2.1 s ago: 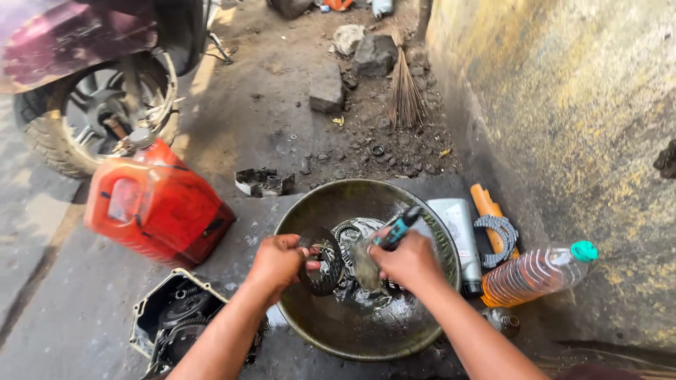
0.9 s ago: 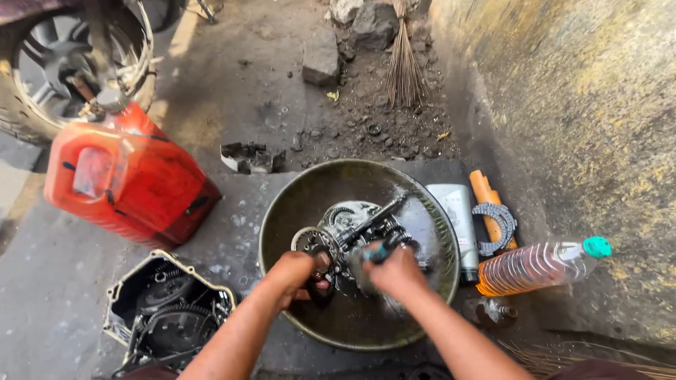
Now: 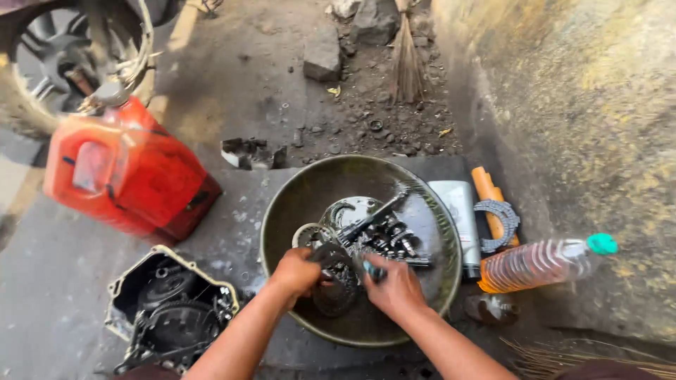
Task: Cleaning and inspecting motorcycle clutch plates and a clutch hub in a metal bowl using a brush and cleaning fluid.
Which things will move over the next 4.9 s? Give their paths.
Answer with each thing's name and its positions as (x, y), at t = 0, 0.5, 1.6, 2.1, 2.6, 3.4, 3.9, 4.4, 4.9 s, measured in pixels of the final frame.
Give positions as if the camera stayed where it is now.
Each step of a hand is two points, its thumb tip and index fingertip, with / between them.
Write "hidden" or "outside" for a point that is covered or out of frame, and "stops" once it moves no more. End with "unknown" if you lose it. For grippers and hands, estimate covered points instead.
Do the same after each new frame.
teal and black handled brush: (370, 269) (380, 256) (367, 250) (373, 265) (381, 250) (375, 256) stops
left hand: (326, 268)/(330, 263) (327, 270)/(333, 268) (330, 269)/(335, 271) (338, 271)/(342, 270) (327, 269)/(333, 270) (324, 269)/(330, 276) (329, 266)/(332, 268) (324, 262)/(330, 269) (325, 267)/(328, 263)
right hand: (373, 274)/(374, 259) (354, 255)/(351, 244) (361, 256)/(362, 242) (375, 271)/(376, 254) (357, 254)/(353, 238) (365, 270)/(366, 257) (348, 254)/(341, 239) (366, 270)/(365, 260) (345, 256)/(343, 239)

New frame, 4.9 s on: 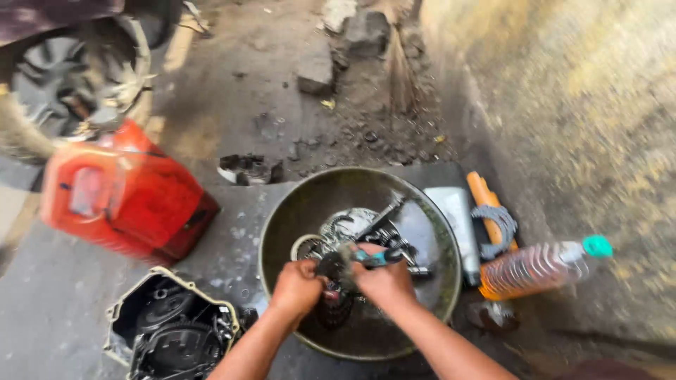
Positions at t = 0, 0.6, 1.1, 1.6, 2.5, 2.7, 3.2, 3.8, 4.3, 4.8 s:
teal and black handled brush: (369, 259) (368, 253) (342, 264) (370, 257) (369, 283) (352, 258) (346, 261) (344, 259) (344, 257) (347, 263)
dark round clutch gear: (334, 285) (324, 290) (325, 295) (324, 286) (323, 291) (327, 287) (323, 276) (326, 285) (324, 279) (327, 293)
right hand: (340, 261)/(338, 244) (358, 270)/(352, 259) (343, 272)/(343, 255) (357, 270)/(356, 256) (368, 286)/(366, 266) (345, 272)/(344, 254) (348, 265)/(344, 249) (339, 268)/(337, 251) (329, 266)/(328, 248) (339, 268)/(336, 251)

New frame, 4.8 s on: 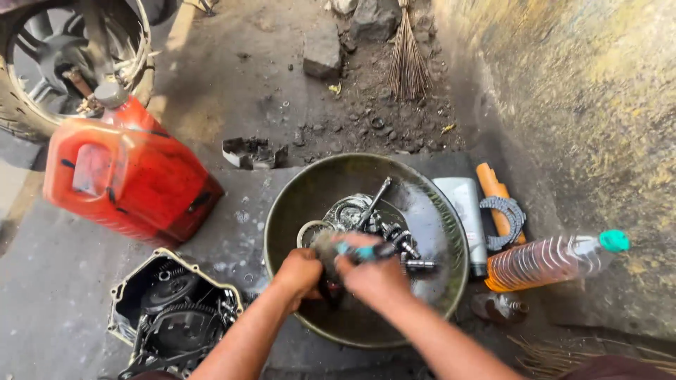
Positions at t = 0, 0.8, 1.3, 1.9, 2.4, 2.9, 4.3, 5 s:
teal and black handled brush: (352, 251) (365, 246) (366, 253) (338, 258) (375, 254) (370, 248) (369, 256) (373, 263)
dark round clutch gear: (331, 281) (329, 276) (323, 259) (320, 280) (329, 279) (340, 279) (323, 248) (326, 269)
left hand: (323, 267)/(329, 267) (319, 262)/(325, 262) (311, 261)/(315, 246) (314, 274)/(317, 266) (322, 259)/(330, 266) (323, 262)/(327, 262) (315, 248)/(322, 243) (320, 251)/(324, 253)
right hand: (344, 256)/(341, 239) (354, 260)/(352, 250) (367, 271)/(365, 255) (346, 262)/(339, 251) (368, 263)/(367, 257) (346, 252)/(342, 236) (347, 260)/(345, 245) (364, 272)/(360, 256)

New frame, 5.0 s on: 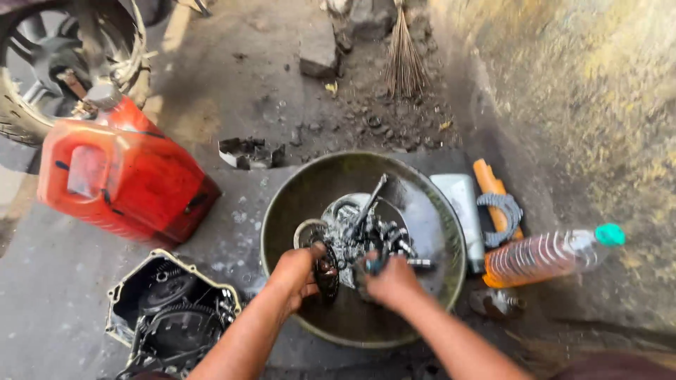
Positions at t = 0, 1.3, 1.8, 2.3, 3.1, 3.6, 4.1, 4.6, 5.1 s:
teal and black handled brush: (372, 265) (373, 246) (395, 240) (373, 263) (371, 240) (362, 249) (371, 262) (354, 252) (376, 261)
dark round clutch gear: (325, 271) (342, 275) (327, 264) (336, 282) (332, 281) (334, 276) (317, 289) (333, 280) (338, 289)
left hand: (319, 253)/(323, 255) (326, 264)/(331, 263) (325, 274)/(334, 260) (322, 282)/(324, 282) (324, 273)/(330, 276) (321, 267)/(322, 265) (320, 265)/(326, 271) (318, 273)/(326, 266) (321, 283)/(327, 264)
right hand: (363, 273)/(359, 257) (347, 252)/(345, 236) (388, 251)/(385, 240) (371, 276)/(365, 259) (355, 252)/(352, 247) (346, 252)/(340, 238) (367, 271)/(360, 257) (339, 262)/(334, 243) (357, 264)/(356, 250)

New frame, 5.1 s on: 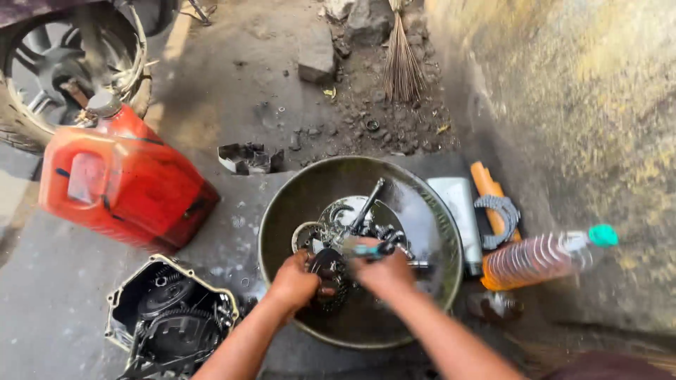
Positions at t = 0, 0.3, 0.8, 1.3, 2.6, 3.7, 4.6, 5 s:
teal and black handled brush: (364, 250) (362, 256) (338, 243) (361, 261) (359, 238) (352, 235) (363, 256) (345, 241)
dark round clutch gear: (328, 280) (318, 276) (318, 266) (321, 275) (316, 276) (325, 277) (320, 282) (320, 274)
left hand: (311, 274)/(317, 255) (314, 261)/(320, 263) (313, 264)/(317, 260) (313, 258)/(318, 256) (309, 262)/(313, 265) (313, 261)/(322, 259) (314, 269)/(318, 261) (310, 267)/(319, 265)
right hand: (345, 253)/(344, 240) (356, 267)/(353, 251) (323, 246)/(319, 231) (354, 261)/(351, 244) (348, 254)/(348, 245) (343, 253)/(344, 240) (358, 266)/(360, 253) (329, 253)/(327, 241)

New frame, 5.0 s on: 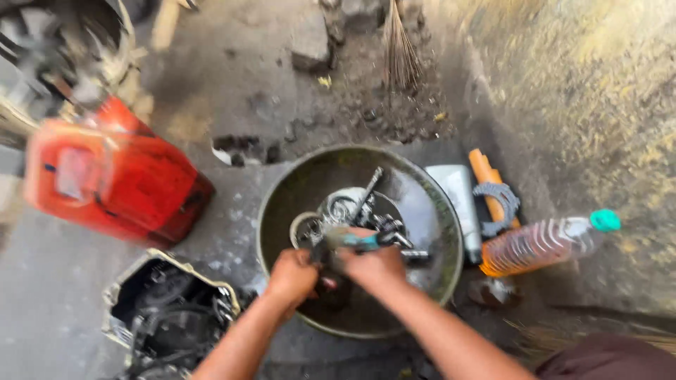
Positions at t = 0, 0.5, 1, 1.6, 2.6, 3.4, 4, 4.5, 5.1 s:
teal and black handled brush: (355, 242) (366, 243) (358, 238) (362, 247) (378, 257) (341, 244) (371, 253) (363, 242) (364, 247)
dark round clutch gear: (330, 274) (326, 260) (330, 276) (321, 259) (336, 259) (321, 263) (321, 272) (334, 279) (322, 278)
right hand: (339, 253)/(337, 241) (369, 261)/(367, 248) (342, 250)/(340, 235) (361, 256)/(377, 257) (365, 258)/(372, 252) (336, 249)/(328, 232) (362, 263)/(371, 250) (336, 252)/(336, 238) (358, 261)/(366, 258)

